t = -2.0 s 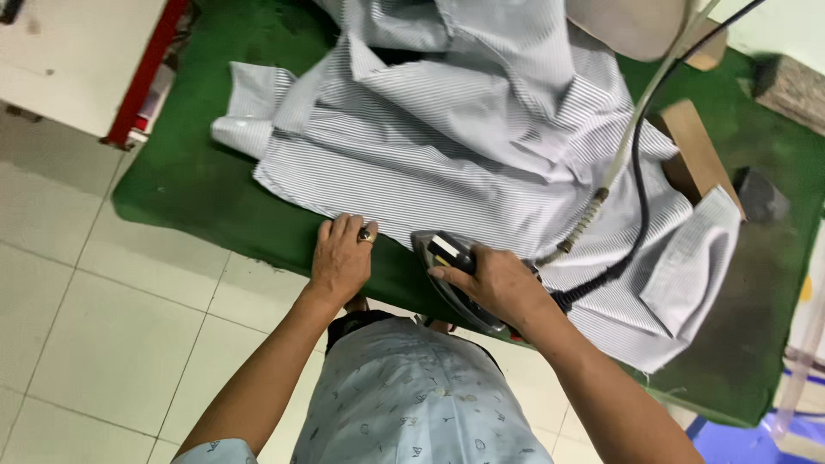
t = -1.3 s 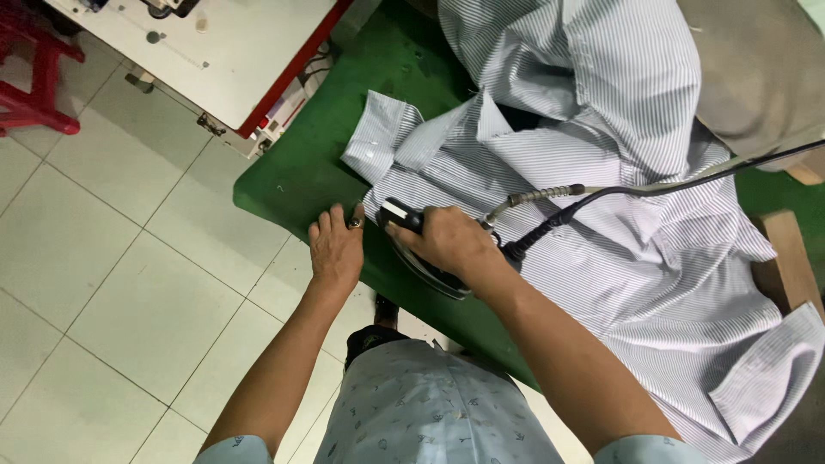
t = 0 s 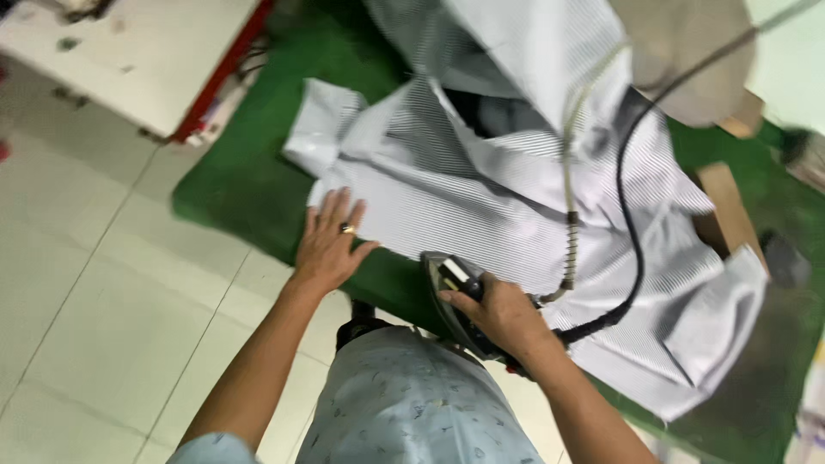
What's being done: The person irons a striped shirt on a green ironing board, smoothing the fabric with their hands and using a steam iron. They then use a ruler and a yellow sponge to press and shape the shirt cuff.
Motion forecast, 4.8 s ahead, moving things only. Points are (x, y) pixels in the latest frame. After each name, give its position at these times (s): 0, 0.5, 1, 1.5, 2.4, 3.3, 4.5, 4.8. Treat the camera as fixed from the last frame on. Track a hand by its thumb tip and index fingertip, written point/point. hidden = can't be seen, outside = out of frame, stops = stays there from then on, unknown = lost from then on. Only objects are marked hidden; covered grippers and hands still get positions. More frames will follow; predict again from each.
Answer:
black and silver steam iron: (470, 307) (511, 366) (561, 337) (587, 363) (628, 405) outside outside outside
grey and white striped shirt: (528, 187) (528, 187) (528, 187) (528, 187) (528, 187) (528, 187) (528, 187) (540, 203)
left hand: (378, 252)/(363, 210) (436, 262)/(437, 215) (431, 258)/(428, 213) (433, 252)/(425, 210) (503, 282)/(509, 241) (506, 309)/(499, 265) (477, 205)/(476, 184) (528, 149)/(520, 146)
right hand: (444, 300)/(478, 308) (491, 356)/(507, 353) (541, 309)/(555, 339) (548, 359)/(566, 375) (623, 381)/(630, 406) outside (783, 346)/(804, 348) (612, 360)/(608, 357)

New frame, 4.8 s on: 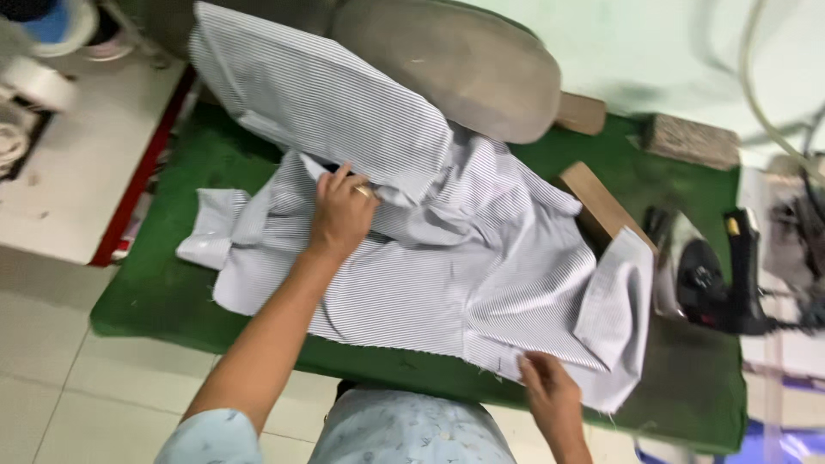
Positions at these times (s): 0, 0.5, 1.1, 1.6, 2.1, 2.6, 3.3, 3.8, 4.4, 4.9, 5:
grey and white striped shirt: (425, 238) (389, 245) (370, 271) (371, 265) (348, 268) (302, 280) (305, 273) (328, 300) (332, 305) (323, 305) (348, 230)
left hand: (375, 203)/(371, 201) (196, 280)/(186, 293) (162, 345)/(155, 361) (228, 322)/(231, 311) (390, 293)/(395, 282) (149, 307)/(133, 297) (237, 276)/(220, 255) (304, 431)/(287, 431) (312, 371)/(285, 356) (95, 290)/(110, 266) (124, 159)/(86, 150)
right hand: (524, 366)/(526, 363) (507, 370)/(517, 358) (527, 338)/(527, 335) (478, 262)/(485, 250) (398, 343)/(388, 323) (525, 350)/(512, 343) (551, 314)/(535, 295) (604, 298)/(593, 277) (371, 267)/(365, 258) (446, 224)/(451, 217) unknown

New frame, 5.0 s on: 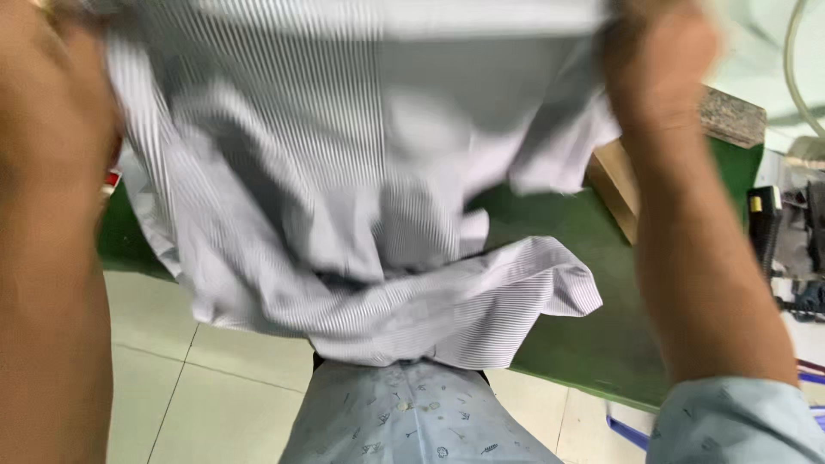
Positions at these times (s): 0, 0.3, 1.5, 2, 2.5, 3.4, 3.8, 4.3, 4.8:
grey and white striped shirt: (361, 180) (376, 164) (381, 210) (379, 206) (361, 207) (363, 216) (363, 223) (370, 221) (393, 215)
left hand: (122, 69)/(79, 51) (162, 34)/outside (342, 221)/(351, 212) (342, 212)/(345, 176) (105, 175)/(74, 109) (550, 335)/(538, 309) (463, 344)/(466, 326) (530, 324)/(553, 304) (557, 312)/(571, 296)

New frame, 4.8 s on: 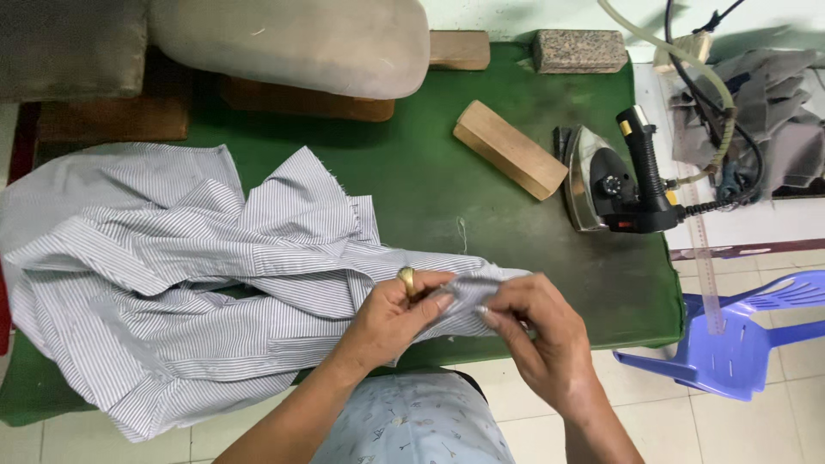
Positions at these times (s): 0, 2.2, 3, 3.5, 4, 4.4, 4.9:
grey and white striped shirt: (239, 277) (257, 273) (270, 295) (264, 230) (256, 154) (212, 217) (233, 237)
left hand: (446, 305)/(458, 284) (194, 257)/(157, 210) (213, 346)/(218, 330) unknown

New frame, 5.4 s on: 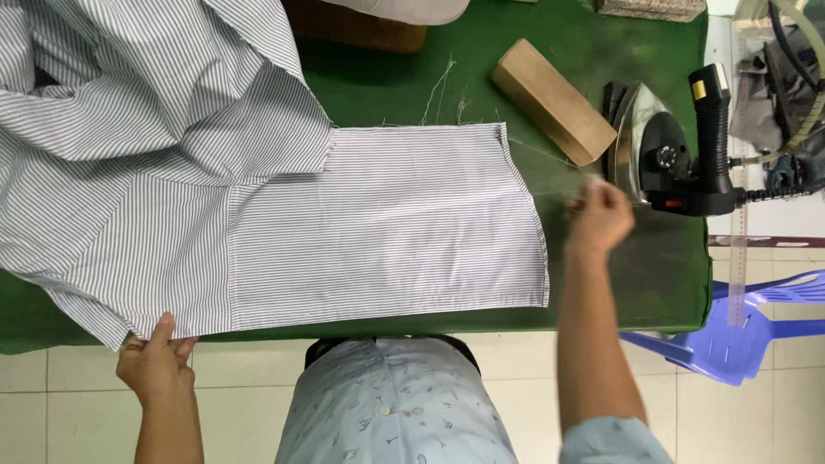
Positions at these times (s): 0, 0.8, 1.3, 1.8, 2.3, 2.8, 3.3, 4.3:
grey and white striped shirt: (232, 180) (242, 181) (235, 203) (235, 198) (224, 197) (232, 194) (223, 190) (233, 199)
left hand: (170, 322)/(154, 342) (185, 328)/(181, 344) (167, 323)/(171, 329) (162, 329)/(159, 341) (144, 335)/(120, 351) (167, 345)/(149, 366) (361, 249)/(373, 237) (245, 264)/(241, 242)
right hand: (590, 188)/(588, 192) (569, 393)/(566, 416) (542, 285)/(552, 295) (544, 294)/(548, 297) (546, 297)/(549, 306) (534, 318)/(548, 333) (436, 220)/(464, 180) (434, 219)/(463, 178)

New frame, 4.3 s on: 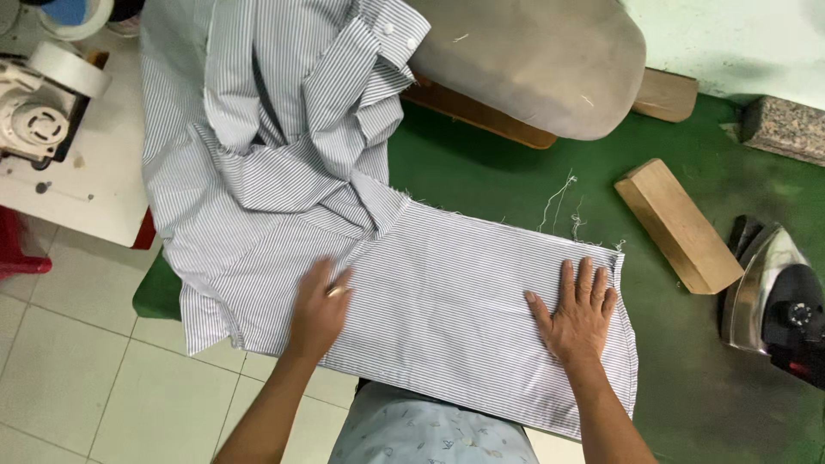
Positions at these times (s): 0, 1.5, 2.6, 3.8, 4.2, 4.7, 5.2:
grey and white striped shirt: (355, 238) (369, 273) (363, 264) (396, 282) (388, 280) (391, 286) (393, 300)
left hand: (348, 298)/(351, 278) (308, 404)/(297, 416) (251, 379)/(258, 354) (236, 381)/(231, 342) (214, 304)/(220, 303) (215, 358)/(206, 339) (220, 352)/(218, 335)

